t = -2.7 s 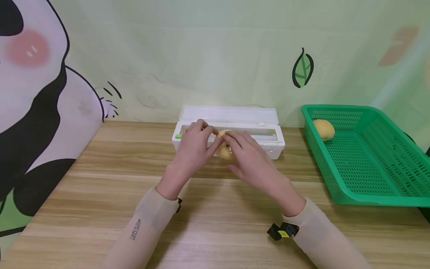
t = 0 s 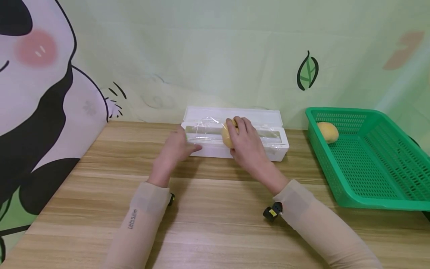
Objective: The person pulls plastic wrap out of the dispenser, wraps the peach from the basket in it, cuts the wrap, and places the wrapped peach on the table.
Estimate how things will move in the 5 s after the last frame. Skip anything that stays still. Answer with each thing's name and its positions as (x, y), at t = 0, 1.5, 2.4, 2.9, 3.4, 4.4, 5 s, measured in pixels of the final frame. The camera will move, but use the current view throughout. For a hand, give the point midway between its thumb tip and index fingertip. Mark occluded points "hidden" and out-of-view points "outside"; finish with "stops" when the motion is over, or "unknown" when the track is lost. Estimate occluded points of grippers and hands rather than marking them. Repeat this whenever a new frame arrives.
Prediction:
yellow-red peach: (230, 134) (233, 136) (236, 142) (238, 149) (239, 158) (240, 177) (242, 189)
clear plastic wrap sheet: (218, 129) (220, 130) (226, 134) (228, 139) (228, 148) (232, 159) (236, 166)
right hand: (227, 134) (231, 136) (233, 140) (234, 148) (236, 155) (235, 173) (236, 183)

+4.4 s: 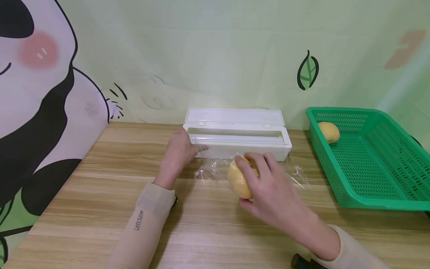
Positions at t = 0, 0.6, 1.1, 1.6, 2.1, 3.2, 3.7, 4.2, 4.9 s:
yellow-red peach: (241, 177) (242, 189) (242, 200) (242, 210) (242, 218) (233, 219) (235, 218) (236, 214) (236, 214)
clear plastic wrap sheet: (232, 159) (236, 166) (239, 171) (240, 177) (241, 181) (238, 181) stops
left hand: (195, 137) (195, 137) (195, 138) (195, 139) (194, 138) (189, 141) (200, 181) (200, 214) (186, 199)
right hand: (235, 173) (236, 183) (235, 195) (236, 205) (235, 213) (230, 215) (229, 213) (230, 209) (229, 209)

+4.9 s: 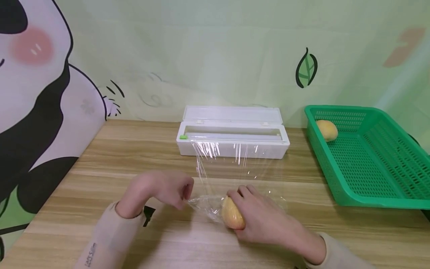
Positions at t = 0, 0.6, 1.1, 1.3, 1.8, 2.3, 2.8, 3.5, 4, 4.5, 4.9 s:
yellow-red peach: (233, 212) (234, 211) (234, 211) (234, 211) (234, 209) (235, 204) (236, 202) (237, 201) (239, 196) stops
clear plastic wrap sheet: (235, 177) (235, 177) (235, 177) (234, 176) (232, 176) (233, 172) (234, 171) stops
left hand: (184, 198) (204, 188) (200, 195) (192, 201) (186, 207) (186, 193) (208, 194) (199, 187) (201, 194) (219, 191) (208, 189)
right hand: (227, 207) (228, 208) (228, 207) (229, 207) (228, 203) (226, 198) (228, 194) (230, 193) (233, 188) stops

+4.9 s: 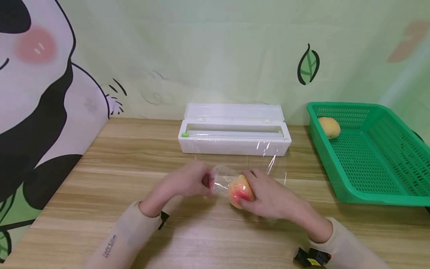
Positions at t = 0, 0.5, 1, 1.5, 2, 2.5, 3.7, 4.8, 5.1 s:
yellow-red peach: (240, 191) (238, 195) (235, 196) (236, 188) (236, 182) (235, 176) (237, 161) (233, 145) (231, 142)
clear plastic wrap sheet: (236, 166) (234, 168) (235, 165) (236, 161) (236, 159) (237, 154) (239, 149) (236, 144) (234, 141)
left hand: (209, 187) (191, 190) (216, 182) (228, 183) (230, 176) (230, 167) (231, 160) (230, 143) (228, 138)
right hand: (236, 184) (232, 185) (229, 190) (232, 180) (234, 181) (235, 172) (235, 154) (235, 150) (233, 142)

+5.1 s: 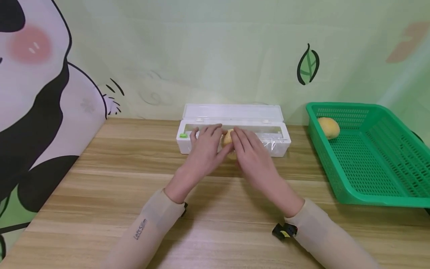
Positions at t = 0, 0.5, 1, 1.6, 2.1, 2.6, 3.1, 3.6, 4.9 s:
yellow-red peach: (230, 143) (230, 141) (230, 139) (233, 138) (235, 140) (237, 145) (240, 154) (240, 164) (235, 172)
clear plastic wrap sheet: (232, 141) (222, 142) (221, 140) (222, 138) (223, 139) (224, 142) (227, 149) (230, 158) (229, 161)
left hand: (227, 139) (194, 128) (186, 142) (193, 138) (192, 136) (191, 137) (189, 137) (195, 137) (191, 139)
right hand: (232, 143) (230, 141) (229, 138) (229, 135) (230, 138) (232, 144) (233, 152) (234, 161) (230, 172)

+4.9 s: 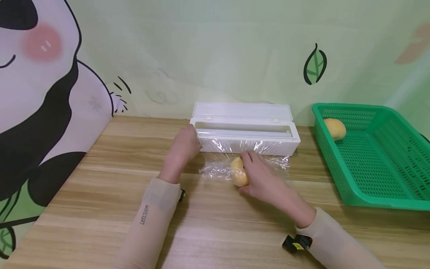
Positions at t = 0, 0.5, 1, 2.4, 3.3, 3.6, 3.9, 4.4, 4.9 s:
clear plastic wrap sheet: (234, 161) (233, 160) (232, 162) (223, 166) stops
right hand: (235, 171) (234, 165) (234, 167) (198, 137) (199, 138) (200, 138) (206, 139) (214, 140) (236, 140)

